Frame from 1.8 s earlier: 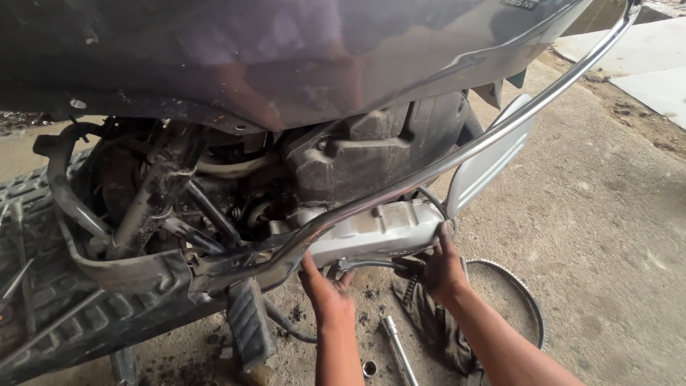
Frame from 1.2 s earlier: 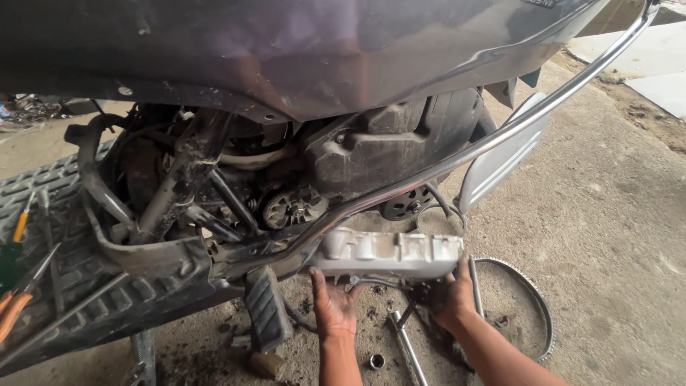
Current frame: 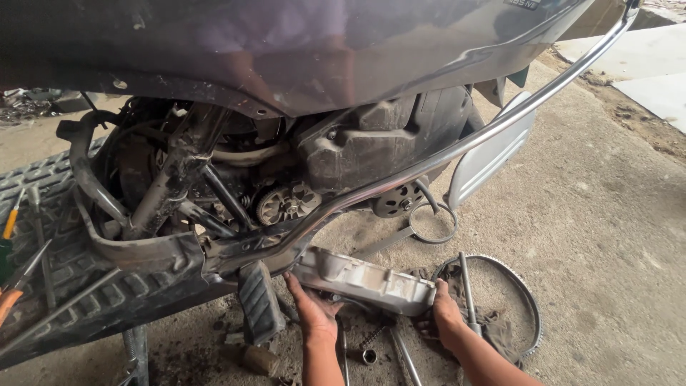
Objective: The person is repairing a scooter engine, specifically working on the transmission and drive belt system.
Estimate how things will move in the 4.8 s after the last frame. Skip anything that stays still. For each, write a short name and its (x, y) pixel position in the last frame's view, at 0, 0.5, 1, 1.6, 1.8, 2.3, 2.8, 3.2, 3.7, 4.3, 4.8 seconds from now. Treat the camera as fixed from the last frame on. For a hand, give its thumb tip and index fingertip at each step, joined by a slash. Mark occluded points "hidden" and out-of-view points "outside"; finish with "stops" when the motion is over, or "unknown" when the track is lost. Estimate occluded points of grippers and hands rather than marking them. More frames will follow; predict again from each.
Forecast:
silver Honda transmission cover: (364, 283) (365, 284) (373, 264) (370, 237) (373, 243) (363, 274) (357, 276) (356, 276) (367, 279) stops
left hand: (287, 279)/(295, 274) (287, 280)/(292, 279) (288, 270)/(301, 266) (290, 251)/(302, 249) (292, 262)/(304, 262) (296, 269)/(298, 269) (295, 272)/(296, 272) (291, 275)/(296, 274) (290, 275)/(303, 274) (291, 276)/(297, 275) (291, 274)/(296, 275)
right hand: (444, 280)/(422, 310) (444, 283)/(422, 314) (451, 266)/(431, 281) (434, 249)/(410, 266) (439, 255)/(418, 269) (364, 222)/(364, 211) (306, 229)/(308, 221) (306, 228)/(302, 215) (342, 220)/(343, 219) (406, 244)/(422, 212) (437, 261)/(438, 279)

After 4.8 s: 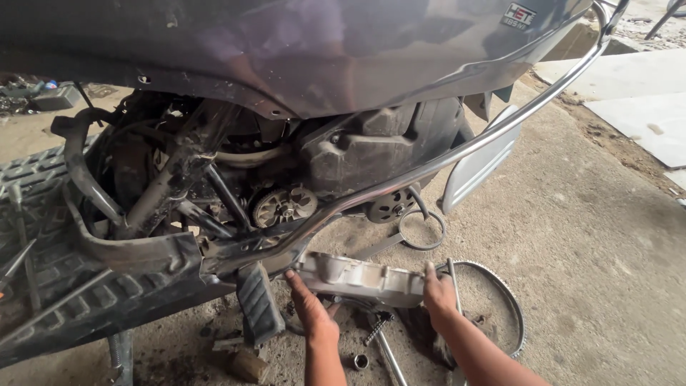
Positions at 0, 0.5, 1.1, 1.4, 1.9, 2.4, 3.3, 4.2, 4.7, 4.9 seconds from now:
silver Honda transmission cover: (362, 281) (360, 280) (367, 247) (373, 239) (374, 248) (349, 285) (351, 291) (364, 290) (364, 287) (365, 266)
left hand: (288, 277)/(290, 279) (288, 278)/(292, 276) (281, 261)/(306, 248) (290, 250)/(311, 248) (301, 256)/(300, 263) (291, 280)/(286, 275) (292, 283)/(303, 278) (290, 283)/(290, 281) (286, 275)/(294, 276) (285, 269)/(288, 272)
right hand: (428, 265)/(428, 284) (420, 291)/(387, 307) (435, 258)/(420, 266) (433, 248)/(422, 259) (434, 263)/(417, 273) (395, 272)/(397, 299) (294, 212)/(311, 215) (393, 328)/(387, 334) (390, 323)/(383, 321) (414, 292)/(398, 297)

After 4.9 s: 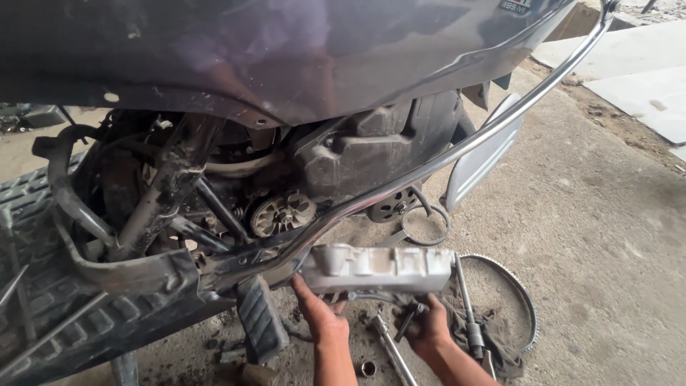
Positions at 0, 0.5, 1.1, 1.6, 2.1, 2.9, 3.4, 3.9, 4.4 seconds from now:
silver Honda transmission cover: (375, 270) (374, 240) (382, 242) (362, 228) (364, 224) (359, 229) (355, 231) (355, 221) (354, 222)
left hand: (294, 279)/(296, 280) (293, 266)/(305, 259) (352, 269)/(341, 252) (332, 249)/(328, 248) (334, 245)/(324, 241) (333, 248)/(322, 242) (331, 247)/(314, 239) (333, 243)/(322, 237) (330, 241)/(313, 236)
right hand: (427, 293)/(411, 300) (427, 270)/(420, 279) (434, 272)/(421, 276) (402, 258)/(393, 270) (441, 193)/(445, 194) (419, 193)/(419, 184) (405, 194)/(413, 182) (401, 192)/(417, 182) (425, 177)/(427, 162)

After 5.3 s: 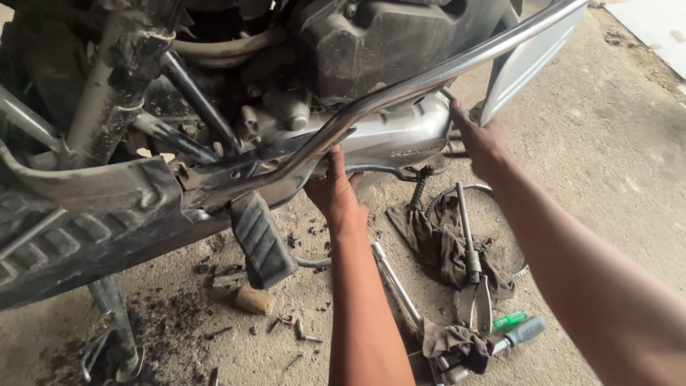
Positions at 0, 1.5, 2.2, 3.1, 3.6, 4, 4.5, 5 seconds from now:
left hand: (337, 147)/(309, 151) (332, 130)/(326, 139) (346, 141)/(307, 153) (379, 340)/(368, 327) (398, 340)/(388, 322) (388, 332)/(386, 323) (385, 332)/(375, 333) (383, 337)/(371, 326)
right hand: (451, 104)/(454, 115) (443, 95)/(413, 124) (462, 150)/(448, 168) (478, 318)/(487, 301) (475, 319)/(477, 318) (475, 322)/(474, 319) (478, 319)/(477, 316) (464, 349)/(461, 336)

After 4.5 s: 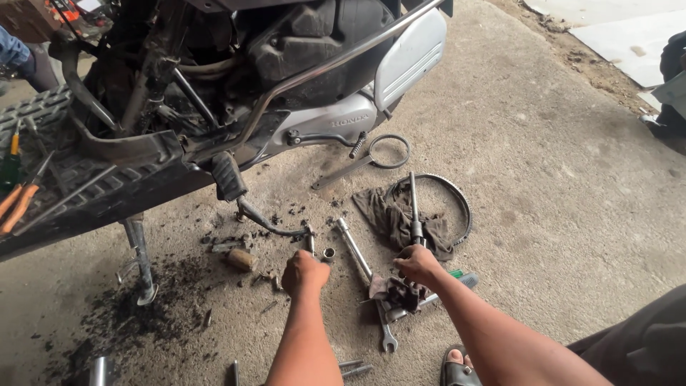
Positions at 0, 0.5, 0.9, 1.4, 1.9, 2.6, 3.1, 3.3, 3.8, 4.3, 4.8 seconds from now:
small pinkish-brown rag: (397, 292) (389, 293) (402, 247) (382, 228) (385, 243) (390, 264) stops
left hand: (323, 269)/(317, 270) (326, 277)/(319, 272) (320, 301)/(311, 294) (272, 266)/(256, 286) (301, 244)/(303, 253) (303, 120)/(290, 144) (308, 115)/(295, 140) (309, 118)/(288, 145) (304, 114)/(284, 143) stops
right hand: (395, 262)/(399, 263) (392, 291)/(393, 284) (396, 236)/(404, 238) (367, 230)/(375, 218) (338, 230)/(334, 235) (397, 135)/(394, 141) (380, 125)/(379, 128) (388, 111)/(388, 105) (380, 110)/(377, 100) (382, 106)/(377, 98) (383, 90)/(387, 91)

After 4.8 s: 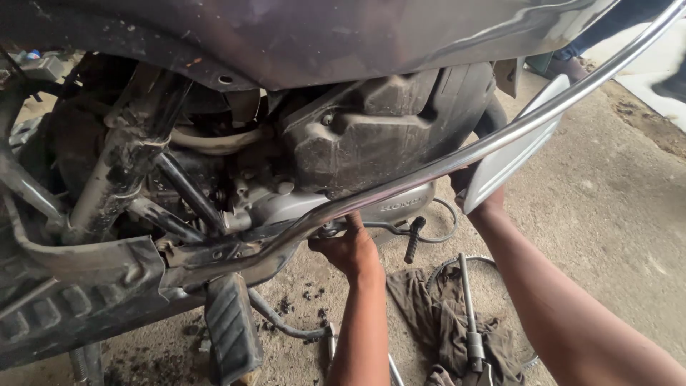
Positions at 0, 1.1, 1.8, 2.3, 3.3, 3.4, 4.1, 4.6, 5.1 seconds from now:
left hand: (351, 203)/(313, 225) (351, 201)/(312, 221) (352, 201)/(315, 220) (351, 199)/(313, 221) (352, 199)/(317, 216) (351, 199)/(317, 216) (349, 199)/(315, 215) (358, 218)/(333, 225) (371, 306)/(366, 292)
right hand: (453, 161)/(456, 161) (441, 168)/(441, 167) (442, 162)/(444, 166) (443, 162)/(443, 161) (442, 160)/(440, 163) (443, 160)/(441, 162) (442, 158)/(446, 162) (454, 182)/(453, 194) (461, 226)/(450, 234)

